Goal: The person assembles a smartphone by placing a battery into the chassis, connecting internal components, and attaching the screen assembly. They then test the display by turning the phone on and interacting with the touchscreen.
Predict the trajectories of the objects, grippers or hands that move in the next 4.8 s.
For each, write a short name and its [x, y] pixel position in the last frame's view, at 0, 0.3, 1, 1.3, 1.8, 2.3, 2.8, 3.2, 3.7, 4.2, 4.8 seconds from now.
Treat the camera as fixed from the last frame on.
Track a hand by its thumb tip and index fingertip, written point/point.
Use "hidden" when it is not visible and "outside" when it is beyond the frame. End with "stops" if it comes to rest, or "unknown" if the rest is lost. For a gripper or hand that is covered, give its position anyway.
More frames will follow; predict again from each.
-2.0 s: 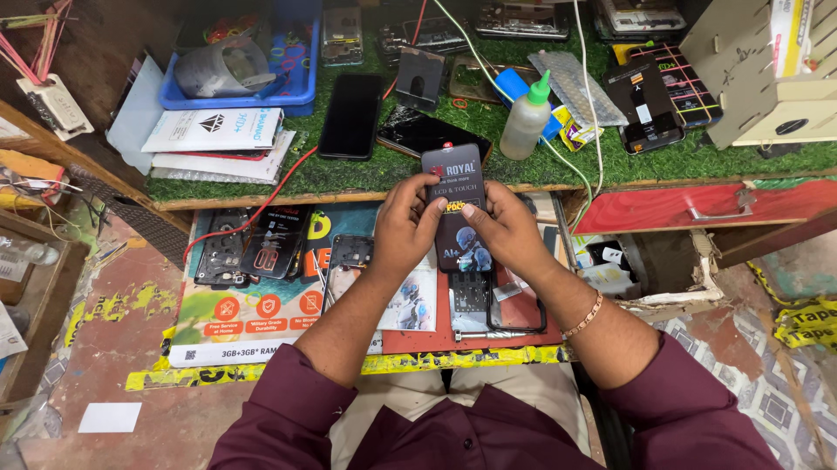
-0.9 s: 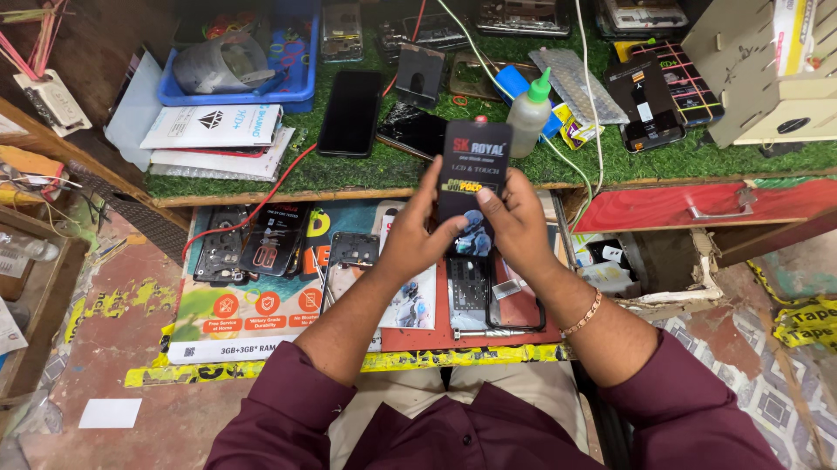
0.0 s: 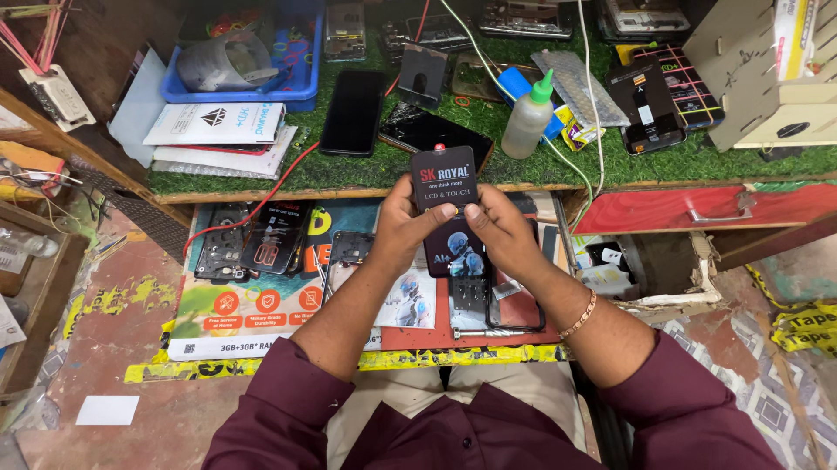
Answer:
smartphone with SK Royal screen film: [450, 211] [442, 225] [440, 230] [444, 227] [461, 201] [464, 200] [460, 205] [444, 212] [446, 210] [450, 209] [468, 196]
left hand: [450, 209]/[440, 179] [435, 197]/[441, 192] [439, 193]/[438, 192] [446, 203]/[442, 192] [462, 218]/[454, 183] [453, 213]/[458, 193] [444, 199]/[457, 199] [452, 206]/[453, 202] [442, 199]/[451, 194] [426, 195]/[450, 202] [462, 221]/[468, 209]
right hand: [469, 209]/[453, 199] [456, 219]/[441, 201] [450, 227]/[445, 217] [455, 223]/[450, 206] [484, 193]/[466, 184] [484, 193]/[469, 185] [480, 195]/[464, 189] [457, 213]/[449, 200] [447, 230]/[450, 192] [464, 205]/[453, 194] [483, 187]/[470, 180]

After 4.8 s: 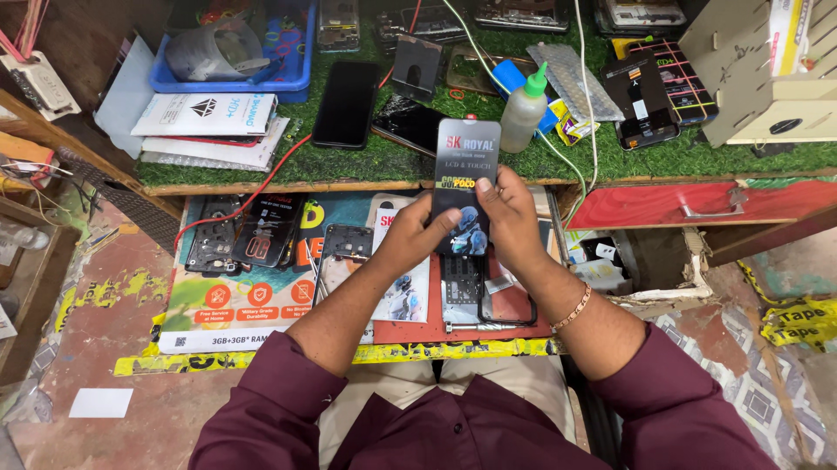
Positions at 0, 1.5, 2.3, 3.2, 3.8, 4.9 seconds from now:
smartphone with SK Royal screen film: [464, 188] [465, 184] [462, 186] [444, 173] stops
left hand: [458, 213]/[465, 201] [448, 229]/[461, 214] [445, 203]/[461, 206] [424, 188]/[445, 199] stops
right hand: [480, 179]/[467, 171] [480, 178]/[469, 170] [478, 180]/[466, 168] [466, 235]/[462, 144] [471, 235]/[463, 150] [469, 234]/[462, 152]

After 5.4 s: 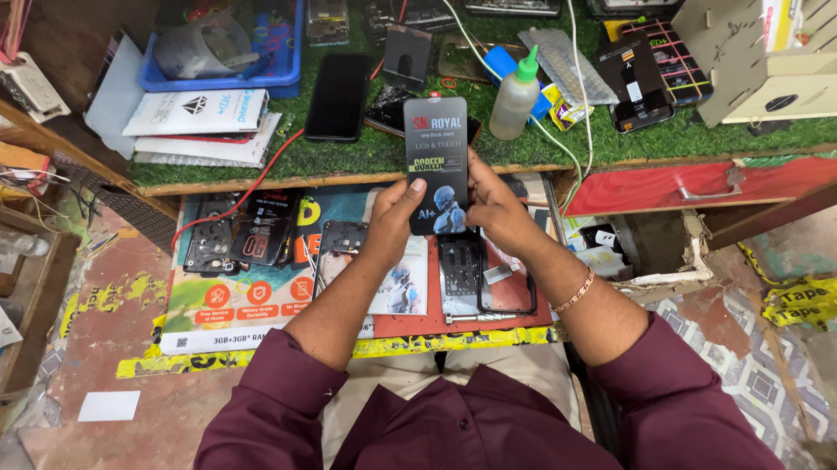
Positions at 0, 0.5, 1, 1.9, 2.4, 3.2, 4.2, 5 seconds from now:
smartphone with SK Royal screen film: [437, 166] [445, 168] [445, 168] [440, 171] [425, 162] [428, 159] [425, 159] [454, 179]
left hand: [418, 179]/[441, 188] [426, 187]/[444, 190] [427, 187]/[445, 181] [402, 166]/[449, 176] [387, 161]/[432, 157] [390, 162]/[441, 158] [382, 154]/[446, 156] [419, 173]/[464, 187]
right hand: [468, 220]/[452, 142] [456, 194]/[453, 153] [455, 192]/[453, 155] [454, 186]/[443, 153] [433, 239]/[460, 139] [434, 232]/[465, 127] [430, 233]/[466, 134] [506, 147]/[502, 133]

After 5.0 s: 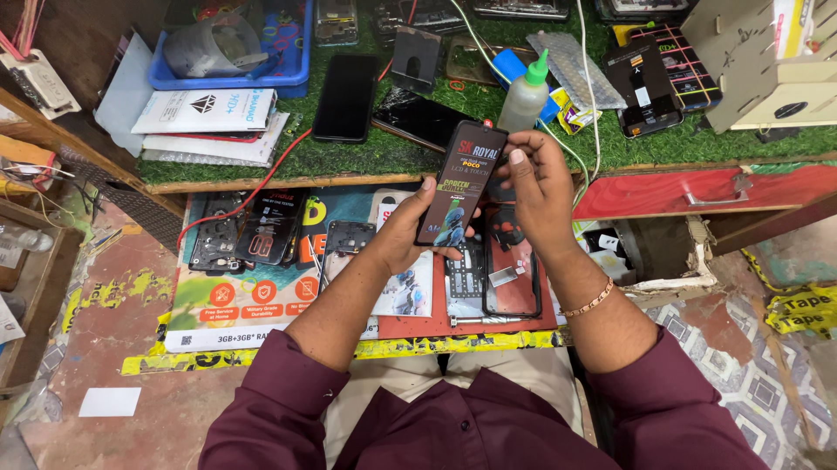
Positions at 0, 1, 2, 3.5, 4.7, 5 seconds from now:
smartphone with SK Royal screen film: [462, 184] [467, 189] [448, 178] [442, 179] [448, 169] [448, 167]
left hand: [426, 177]/[470, 192] [440, 190]/[460, 196] [403, 168]/[463, 186] [389, 172]/[448, 183] [472, 221]/[405, 141] [471, 220]/[404, 144]
right hand: [515, 153]/[511, 139] [523, 151]/[519, 149] [493, 165]/[484, 153] [471, 186]/[463, 180] [470, 183]/[460, 168] [470, 182]/[460, 167]

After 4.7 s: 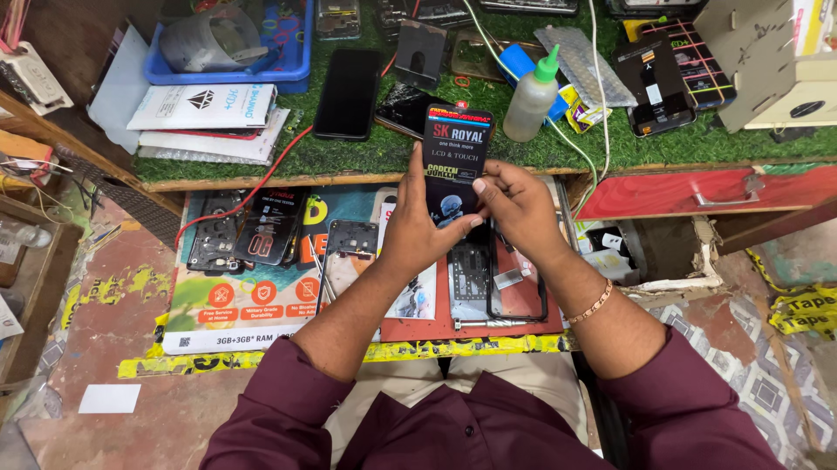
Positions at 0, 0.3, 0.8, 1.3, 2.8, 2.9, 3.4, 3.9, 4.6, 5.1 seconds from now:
left hand: [479, 223]/[412, 141] [478, 222]/[411, 144] [433, 191]/[418, 145] [463, 207]/[413, 146] [400, 195]/[429, 138] [399, 197]/[433, 135] [399, 193]/[426, 138] [397, 194]/[422, 141] [381, 170]/[437, 144] [386, 165]/[432, 135]
right hand: [478, 185]/[467, 169] [478, 183]/[467, 168] [482, 181]/[472, 154] [478, 189]/[469, 158] [486, 181]/[475, 151] [486, 180]/[475, 151] [486, 180]/[475, 151] [486, 181]/[475, 152] [485, 183]/[471, 158] [488, 182]/[477, 153]

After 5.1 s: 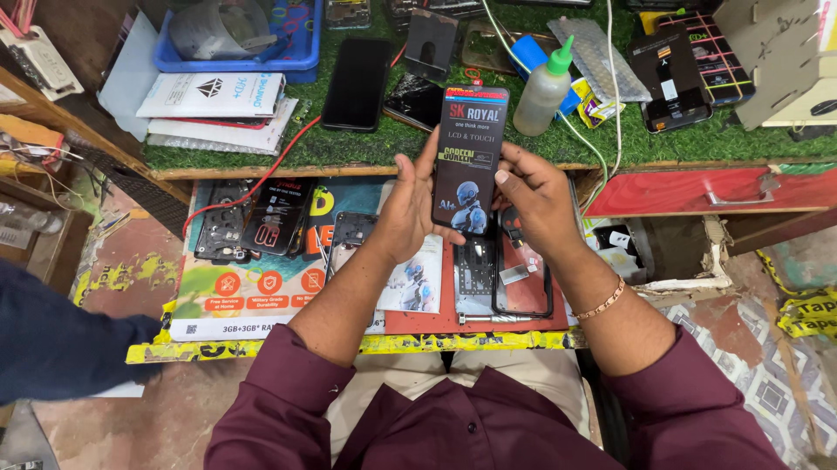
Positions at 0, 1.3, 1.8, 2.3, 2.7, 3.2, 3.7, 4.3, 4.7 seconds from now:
smartphone with SK Royal screen film: [468, 161] [454, 159] [457, 163] [460, 165] [448, 167] [448, 162] [448, 166] stops
left hand: [396, 154]/[442, 125] [386, 145]/[450, 143] [404, 152]/[454, 144] [412, 166]/[454, 140] [402, 163]/[450, 141] [392, 145]/[443, 141] [386, 144]/[447, 145] [387, 147]/[447, 147] [392, 147]/[451, 147]
right hand: [498, 174]/[487, 144] [494, 186]/[484, 144] [489, 192]/[476, 161] [488, 197]/[472, 167] [497, 180]/[481, 166] [620, 141]/[494, 133] [618, 141]/[495, 138] [621, 144]/[497, 140] [626, 144]/[499, 140]

